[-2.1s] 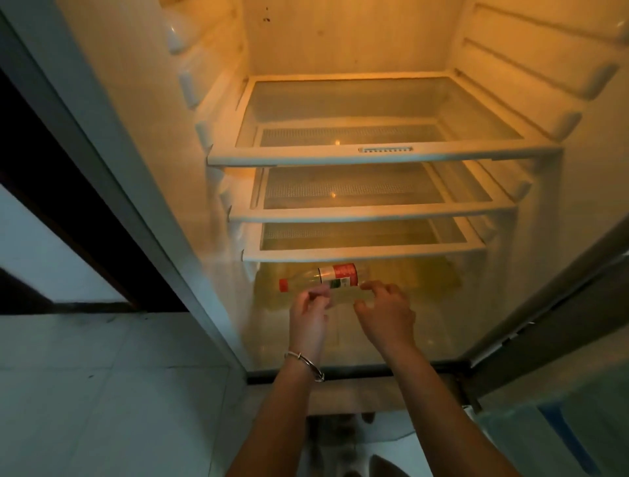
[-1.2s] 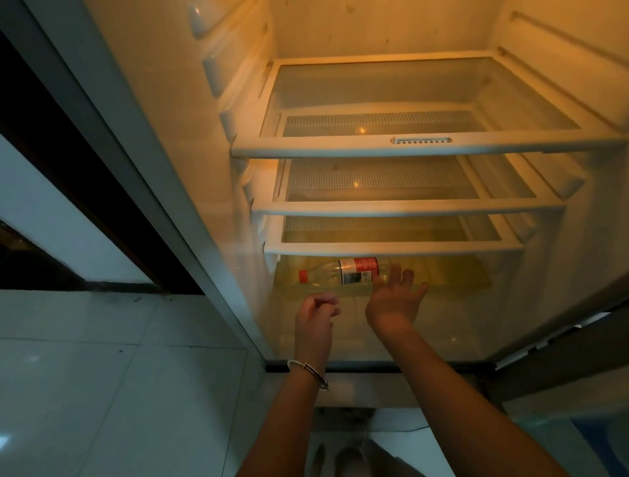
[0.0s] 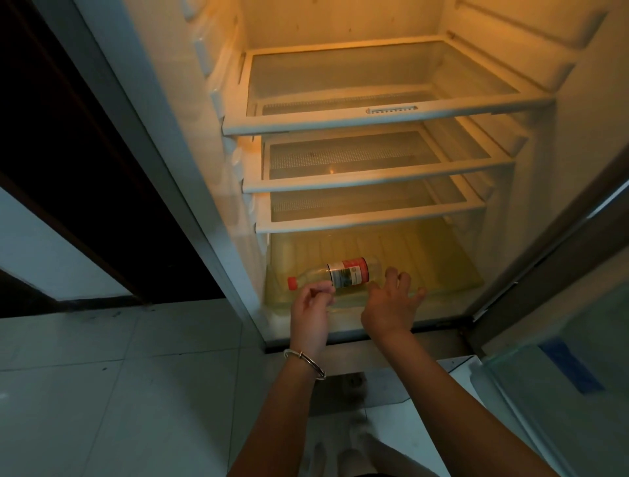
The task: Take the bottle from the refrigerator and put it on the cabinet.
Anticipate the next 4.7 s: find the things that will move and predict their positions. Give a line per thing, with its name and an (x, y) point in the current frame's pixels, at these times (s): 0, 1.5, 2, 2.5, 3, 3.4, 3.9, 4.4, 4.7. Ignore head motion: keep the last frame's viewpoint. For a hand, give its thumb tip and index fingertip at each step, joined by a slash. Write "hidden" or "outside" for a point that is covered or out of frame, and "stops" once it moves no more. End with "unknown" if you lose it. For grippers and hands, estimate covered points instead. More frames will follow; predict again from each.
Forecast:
clear plastic bottle with red cap and red label: (337, 274) (338, 267) (336, 246) (337, 237) (336, 241) (336, 241) (338, 244) (335, 240) (336, 239)
left hand: (330, 287)/(334, 284) (285, 293)/(288, 283) (281, 288)/(285, 278) (282, 283)/(285, 274) (284, 274)/(286, 263) (281, 275)/(284, 266) (283, 267)/(286, 257) stops
right hand: (372, 303)/(369, 283) (290, 275)/(292, 267) (295, 268)/(288, 250) (294, 254)/(291, 243) (297, 257)/(294, 233) (292, 251)/(296, 231) (297, 246)/(296, 245) (299, 252)/(294, 241) (295, 240)/(291, 234)

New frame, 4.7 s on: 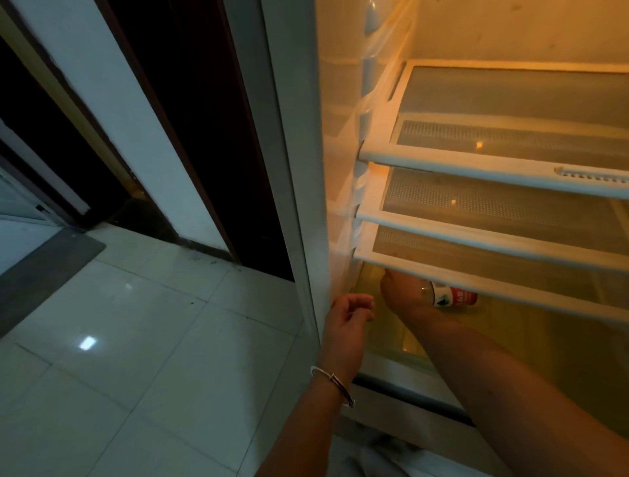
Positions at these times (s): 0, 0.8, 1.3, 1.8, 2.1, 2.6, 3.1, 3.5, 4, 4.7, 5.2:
clear plastic bottle with red cap and red label: (438, 294) (457, 312) (459, 327) (423, 318) (435, 337) (439, 383) outside outside outside outside hidden
left hand: (367, 308)/(376, 301) (369, 308)/(377, 304) (375, 318)/(380, 320) (381, 328)/(386, 332) (380, 330)/(385, 334) (383, 359)/(395, 361) (396, 389)/(412, 392) (410, 433)/(425, 449) outside outside unknown
right hand: (388, 272)/(386, 264) (403, 310)/(401, 300) (412, 321)/(417, 311) (414, 314)/(435, 296) (422, 304)/(460, 290) (433, 355)/(490, 349) (441, 427)/(501, 413) (445, 476)/(495, 455) outside outside unknown

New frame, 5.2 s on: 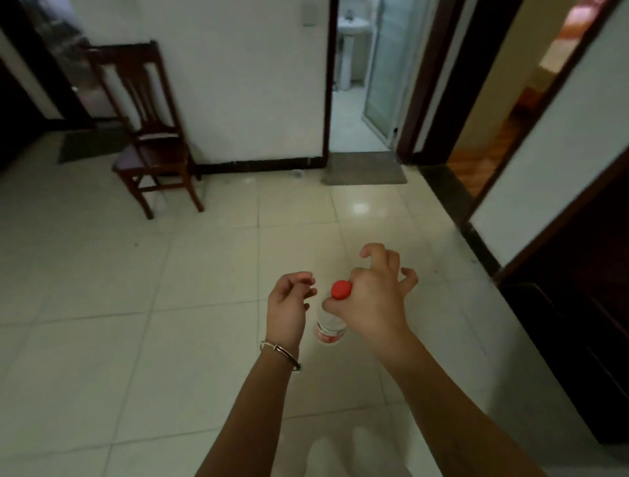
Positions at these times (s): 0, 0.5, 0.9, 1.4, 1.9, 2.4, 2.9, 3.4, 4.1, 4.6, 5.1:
clear plastic bottle with red cap and red label: (332, 319) (242, 273) (202, 237) (106, 232) (5, 213) outside outside outside outside outside outside
left hand: (305, 284)/(315, 276) (190, 234)/(195, 223) (146, 217)/(146, 204) (26, 199)/(27, 188) outside outside outside outside outside outside outside
right hand: (327, 296)/(345, 291) (222, 245)/(235, 236) (176, 210)/(187, 203) (65, 201)/(80, 194) outside outside outside outside outside outside outside

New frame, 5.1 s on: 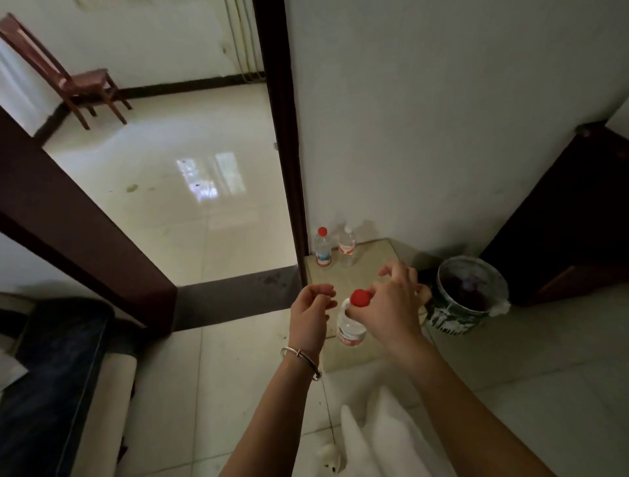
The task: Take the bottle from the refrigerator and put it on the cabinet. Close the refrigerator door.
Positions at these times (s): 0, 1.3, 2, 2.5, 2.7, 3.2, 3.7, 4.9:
clear plastic bottle with red cap and red label: (352, 323) (373, 247) (373, 255) (373, 250) stops
left hand: (327, 297)/(335, 289) (367, 198)/(371, 190) (365, 203)/(369, 195) (367, 201)/(372, 193) (369, 199)/(374, 192) (371, 190)/(377, 182) (368, 184)/(376, 178) outside
right hand: (347, 300)/(366, 290) (374, 213)/(383, 210) (376, 221)/(384, 219) (379, 214)/(385, 217) (382, 207)/(384, 209) (386, 188)/(389, 183) (386, 171)/(396, 167) outside

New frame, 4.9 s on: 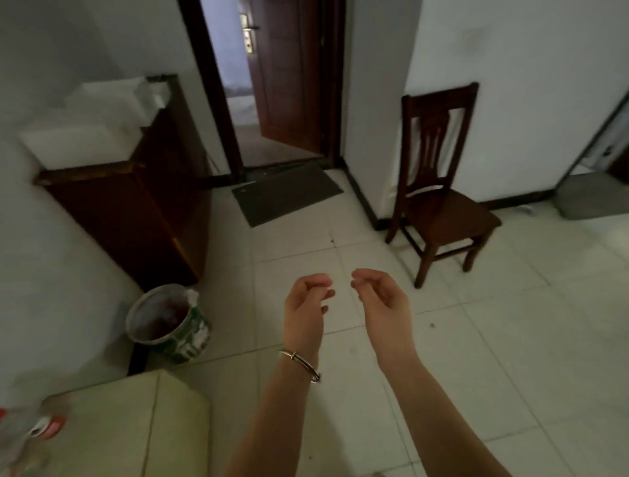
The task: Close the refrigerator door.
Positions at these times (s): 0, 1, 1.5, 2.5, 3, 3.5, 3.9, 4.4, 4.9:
left hand: (324, 289)/(332, 282) outside outside outside outside outside unknown
right hand: (357, 279)/(351, 272) outside outside outside outside outside unknown

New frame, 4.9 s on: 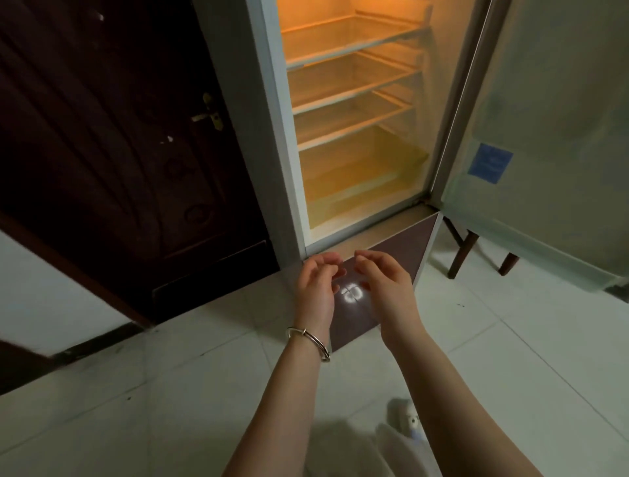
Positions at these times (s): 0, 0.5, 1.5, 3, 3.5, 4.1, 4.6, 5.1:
translucent yellow-green fridge drawer: (359, 177) (359, 177) (356, 171) (345, 160) (346, 156) (351, 161) stops
left hand: (336, 265)/(343, 259) (358, 193)/(367, 182) (335, 170)/(340, 160) (325, 153)/(329, 144) (331, 149)/(335, 140) (362, 155)/(370, 145) (380, 196)/(389, 184) (419, 285)/(433, 273)
right hand: (359, 257)/(353, 254) (388, 176)/(384, 173) (364, 182)/(361, 180) (350, 169)/(349, 165) (362, 170)/(356, 166) (375, 159)/(375, 149) (392, 187)/(389, 177) (443, 265)/(433, 254)

